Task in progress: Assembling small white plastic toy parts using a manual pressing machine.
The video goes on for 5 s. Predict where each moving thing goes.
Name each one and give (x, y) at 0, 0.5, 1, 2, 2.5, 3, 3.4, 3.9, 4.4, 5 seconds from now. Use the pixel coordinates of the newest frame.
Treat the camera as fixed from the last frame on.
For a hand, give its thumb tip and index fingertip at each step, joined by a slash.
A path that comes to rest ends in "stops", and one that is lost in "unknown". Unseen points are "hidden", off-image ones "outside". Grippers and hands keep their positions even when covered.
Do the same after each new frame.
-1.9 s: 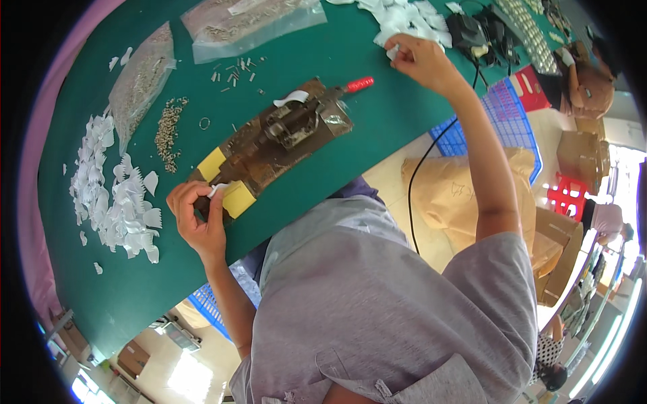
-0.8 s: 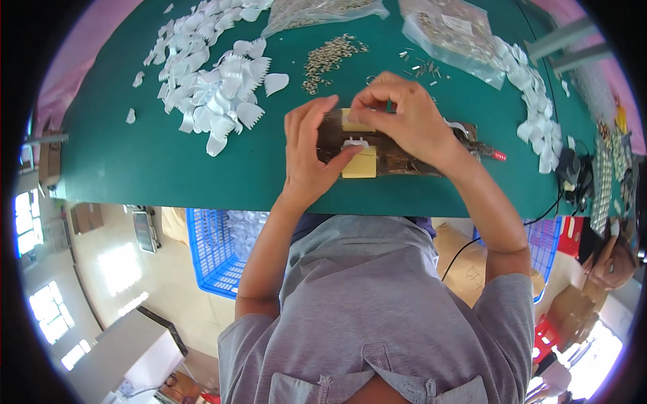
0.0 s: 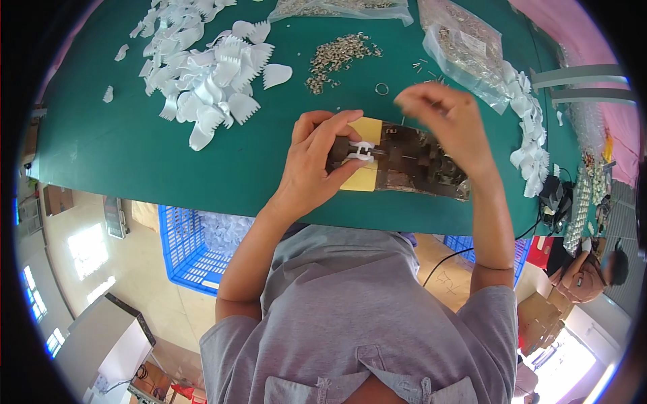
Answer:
small metal pin: hidden (440, 116) (386, 146) hidden hidden hidden hidden (365, 153) (368, 153) hidden
left hand: (355, 162)/(360, 114) (349, 165)/(354, 144) stops
right hand: (406, 102)/(403, 100) (443, 119)/(442, 113) (396, 144)/(395, 139) (373, 149)/(374, 145) (373, 149)/(373, 146) (368, 154)/(372, 152) (368, 155)/(372, 151) (371, 149)/(374, 137) (374, 166)/(378, 150) (461, 122)/(460, 110)

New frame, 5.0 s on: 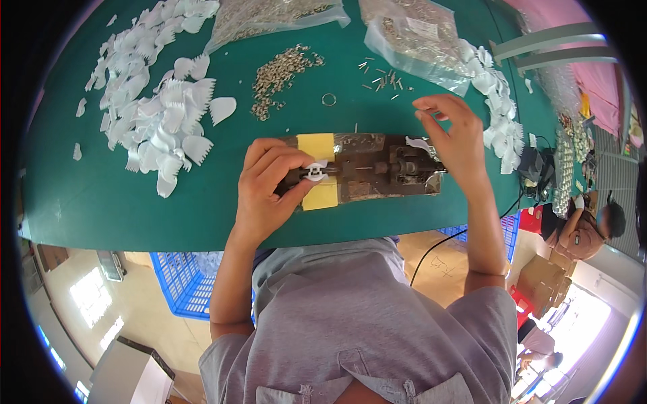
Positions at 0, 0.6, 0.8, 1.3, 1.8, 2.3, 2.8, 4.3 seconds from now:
red-handled press lever: (462, 168) (462, 168) (462, 168) (471, 168) (489, 172) (472, 167) (475, 169) hidden
small metal pin: hidden (365, 139) (333, 167) (338, 167) hidden hidden hidden hidden
left hand: (306, 179)/(307, 164) (315, 179)/(310, 162) (317, 178)/(311, 162) (322, 178)/(314, 161) (322, 174)/(315, 161) (323, 176)/(315, 161) (211, 166)/(214, 135) (308, 193)/(312, 183)
right hand: (423, 114)/(419, 102) (373, 137)/(372, 133) (339, 170)/(336, 160) (479, 164)/(470, 157) (519, 147)/(509, 170) (497, 141)/(487, 155) (493, 142)/(483, 152) (403, 100)/(403, 91)

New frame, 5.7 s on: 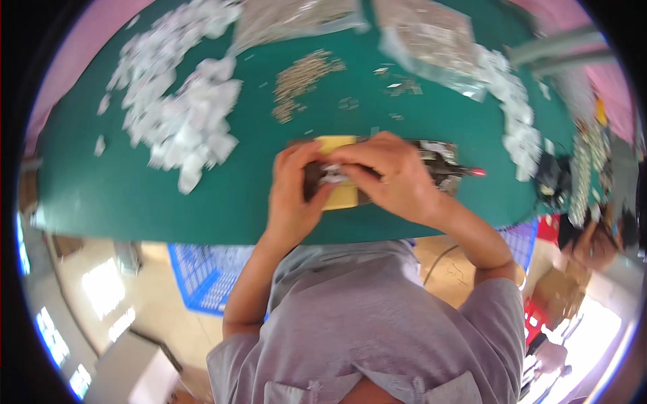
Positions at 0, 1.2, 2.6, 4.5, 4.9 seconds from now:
white plastic claw clip half: (333, 179) (315, 184) (295, 195) (301, 196) (309, 201)
white plastic claw clip half: (333, 168) (314, 172) (297, 184) (303, 183) (312, 187)
pile of white plastic clip halves: (514, 111) (514, 111) (514, 111) (514, 111) (481, 85)
white plastic claw clip half: (545, 90) (545, 90) (545, 90) (532, 84) hidden
left hand: (327, 183)/(318, 144) (307, 190)/(304, 157) (292, 200)/(287, 165) (299, 196)/(299, 176) (306, 201)/(307, 182)
right hand: (343, 170)/(334, 158) (526, 112)/(531, 112) (529, 170)/(552, 162) (535, 87)/(548, 89) (515, 93)/(515, 88)

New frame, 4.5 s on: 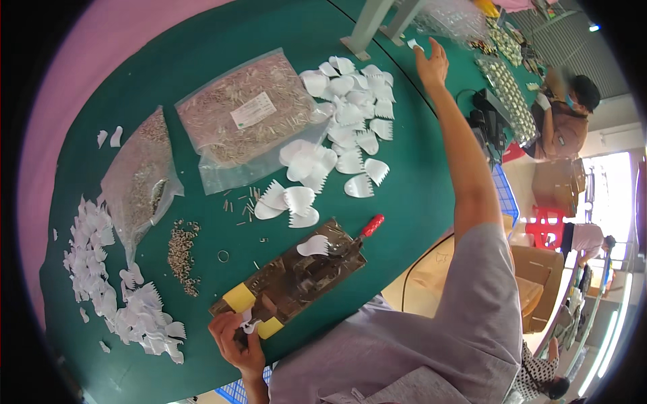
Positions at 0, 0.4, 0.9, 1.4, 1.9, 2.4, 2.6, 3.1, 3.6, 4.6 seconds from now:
white plastic claw clip half: (251, 326) (257, 328) (259, 311) stops
white plastic claw clip half: (246, 316) (253, 317) (254, 303) stops
pile of white plastic clip halves: (342, 121) (349, 123) (339, 135) (316, 168) stops
small metal pin: hidden hidden hidden hidden hidden (268, 232) (260, 235) (251, 314) (252, 315) hidden
left hand: (250, 324)/(238, 316) (257, 326)/(245, 320) (260, 311)/(245, 308) stops
right hand: (417, 49)/(432, 39) (399, 72)/(397, 65) (388, 113)/(383, 95) (276, 220)/(274, 217) (280, 225)/(270, 223) (282, 228)/(273, 228) (268, 233)/(262, 232) (253, 309)/(254, 308) (259, 313)/(255, 313) (255, 205)/(257, 202)

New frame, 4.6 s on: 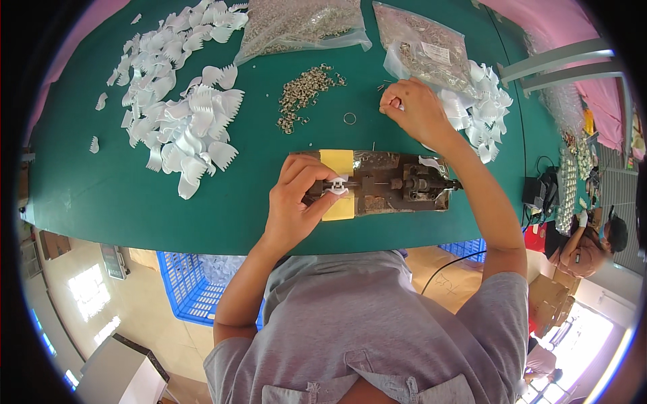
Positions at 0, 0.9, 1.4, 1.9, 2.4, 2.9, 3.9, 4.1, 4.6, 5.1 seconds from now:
red-handled press lever: hidden hidden (470, 183) (469, 185) (494, 187) (482, 181) (468, 184) stops
white plastic claw clip half: hidden hidden hidden hidden hidden hidden hidden (198, 162) (331, 185) (330, 212)
left hand: (337, 192)/(330, 181) (337, 193)/(332, 178) (343, 192)/(332, 179) (343, 193)/(337, 178) (342, 192)/(333, 180) (340, 190)/(334, 176) (215, 166)/(214, 144) (212, 166)/(213, 144) (328, 194)/(327, 168) (332, 223)/(339, 209)
right hand: (387, 109)/(390, 108) (425, 166)/(427, 154) (474, 173)/(469, 179) (476, 174)/(468, 179) (529, 165)/(515, 188) (509, 151)/(495, 179) (481, 149)/(479, 149) (428, 128)/(431, 109) (431, 105)/(422, 81) (379, 147)/(362, 137)

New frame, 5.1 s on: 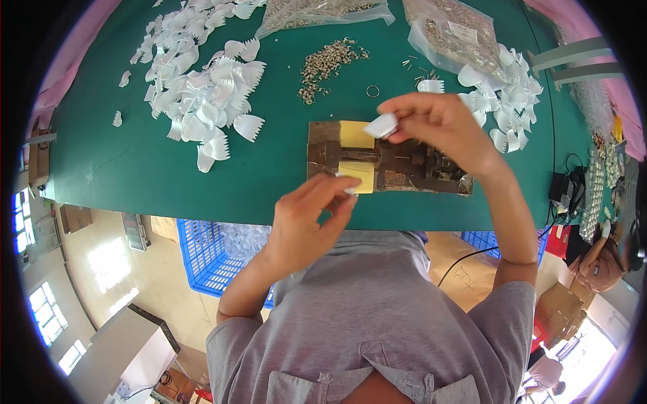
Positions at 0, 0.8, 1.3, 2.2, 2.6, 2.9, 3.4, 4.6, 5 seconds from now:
white plastic claw clip half: (347, 186) (353, 161) (355, 160) (356, 162) stops
white plastic claw clip half: (381, 125) (353, 150) (357, 150) stops
small metal pin: hidden hidden hidden (382, 123) (364, 155) (364, 155) (370, 156) stops
left hand: (348, 199)/(356, 184) (341, 165)/(339, 120) (352, 165)/(354, 146) (357, 170)/(355, 150) (357, 168)/(355, 148) (356, 170)/(354, 149) (355, 170)/(354, 150) (361, 169)/(355, 151) (362, 169)/(354, 149)
right hand: (401, 123)/(384, 112) (372, 165)/(364, 150) (406, 101)/(404, 96) (399, 132)/(390, 124) (377, 157)/(375, 152) (377, 158)/(377, 153) (427, 71)/(423, 63) (341, 80)/(345, 76) (355, 98)/(359, 95)

